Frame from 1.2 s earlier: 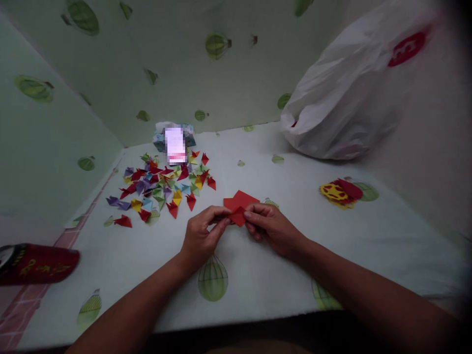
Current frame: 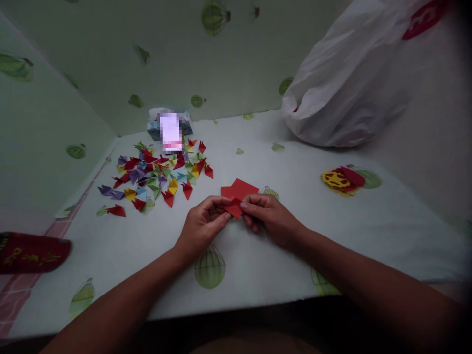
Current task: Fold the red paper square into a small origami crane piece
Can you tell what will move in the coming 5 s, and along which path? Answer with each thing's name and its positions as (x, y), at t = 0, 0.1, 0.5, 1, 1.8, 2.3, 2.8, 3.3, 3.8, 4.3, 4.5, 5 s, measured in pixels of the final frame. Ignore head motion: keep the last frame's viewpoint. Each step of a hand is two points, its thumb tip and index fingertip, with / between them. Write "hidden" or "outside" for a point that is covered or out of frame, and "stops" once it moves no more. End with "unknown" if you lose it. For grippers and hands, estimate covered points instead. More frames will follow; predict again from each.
left hand: (234, 215)/(231, 204) (233, 215)/(232, 204) (234, 216)/(232, 204) (229, 211)/(226, 206) (232, 213)/(229, 211) (231, 214)/(230, 211) (231, 212)/(229, 213) (232, 214)/(231, 214) (233, 213)/(231, 215) (223, 203)/(228, 196) (235, 218)/(239, 208) (232, 213)/(230, 210)
right hand: (238, 203)/(248, 217) (238, 203)/(248, 217) (239, 204)/(249, 215) (236, 209)/(237, 207) (234, 213)/(239, 213) (234, 214)/(241, 212) (234, 214)/(243, 213) (236, 213)/(244, 217) (235, 214)/(242, 220) (241, 203)/(248, 208) (239, 205)/(247, 212) (236, 212)/(241, 210)

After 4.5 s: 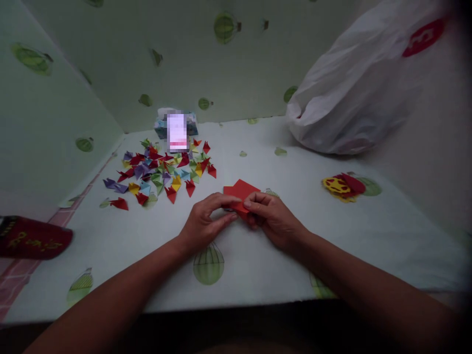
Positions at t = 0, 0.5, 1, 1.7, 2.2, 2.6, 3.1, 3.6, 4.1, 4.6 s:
left hand: (236, 215)/(241, 205) (234, 210)/(232, 207) (235, 212)/(237, 204) (233, 209)/(230, 211) (235, 210)/(231, 216) (235, 214)/(228, 221) stops
right hand: (241, 203)/(249, 210) (238, 209)/(243, 208) (243, 207)/(242, 205) (237, 209)/(240, 209) (237, 210)/(243, 219) (237, 211)/(241, 221) (238, 206)/(246, 224) (237, 210)/(243, 222) (238, 207)/(243, 220) (237, 210)/(248, 222)

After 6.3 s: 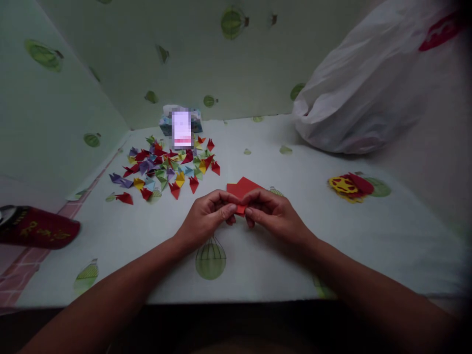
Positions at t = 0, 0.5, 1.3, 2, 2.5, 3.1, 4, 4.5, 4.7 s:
left hand: (239, 206)/(238, 204) (240, 210)/(238, 207) (242, 217)/(244, 219) (240, 212)/(236, 217) (237, 210)/(231, 215) stops
right hand: (242, 211)/(243, 207) (245, 209)/(247, 209) (245, 206)/(254, 213) (245, 204)/(254, 213) (240, 212)/(248, 216) (242, 210)/(250, 222) stops

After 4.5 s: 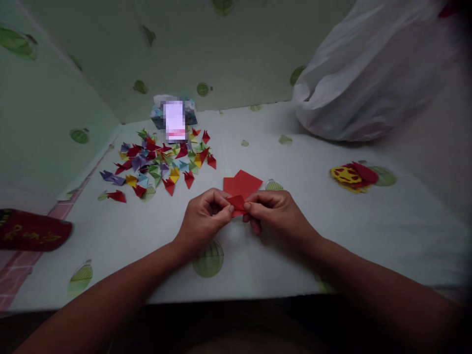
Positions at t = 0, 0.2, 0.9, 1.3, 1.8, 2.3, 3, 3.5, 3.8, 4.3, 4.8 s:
left hand: (235, 208)/(227, 211) (234, 207)/(226, 211) (237, 204)/(228, 194) (239, 204)/(235, 210) (240, 207)/(233, 203) (239, 208)/(233, 203) (239, 207)/(233, 204) (237, 207)/(234, 208) stops
right hand: (243, 206)/(247, 219) (240, 205)/(246, 219) (239, 205)/(249, 212) (238, 204)/(248, 212) (236, 209)/(247, 216) (238, 208)/(248, 214) (241, 208)/(244, 207) (242, 209)/(244, 209) (242, 209)/(243, 209) (241, 198)/(245, 207) (239, 206)/(246, 215)

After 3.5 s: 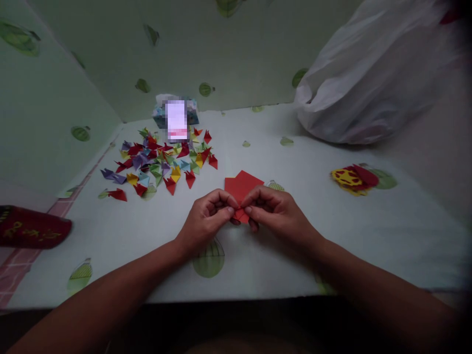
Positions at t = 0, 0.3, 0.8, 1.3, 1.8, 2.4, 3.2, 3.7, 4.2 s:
right hand: (244, 209)/(246, 210) (244, 210)/(245, 210) (243, 199)/(246, 207) (241, 206)/(247, 216) stops

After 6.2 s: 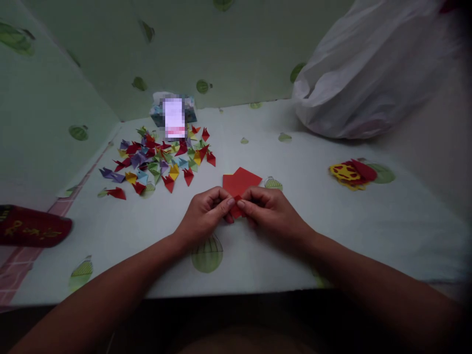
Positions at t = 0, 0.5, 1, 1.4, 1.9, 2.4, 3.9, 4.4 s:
folded red origami paper: (235, 208) (233, 202) (234, 201) (232, 204) (239, 195) (232, 199) (235, 210) (235, 210)
left hand: (238, 201)/(233, 208) (233, 195)/(228, 204) (238, 201)/(231, 208) (238, 201)/(232, 208) (239, 209)/(241, 186) (237, 200)/(230, 205) (235, 201)/(232, 200) (233, 200)/(234, 201)
right hand: (237, 202)/(246, 214) (235, 200)/(245, 209) (237, 201)/(247, 209) (236, 203)/(246, 212) (244, 194)/(254, 202) (235, 202)/(244, 203) (240, 205)/(240, 204) (241, 206)/(238, 206)

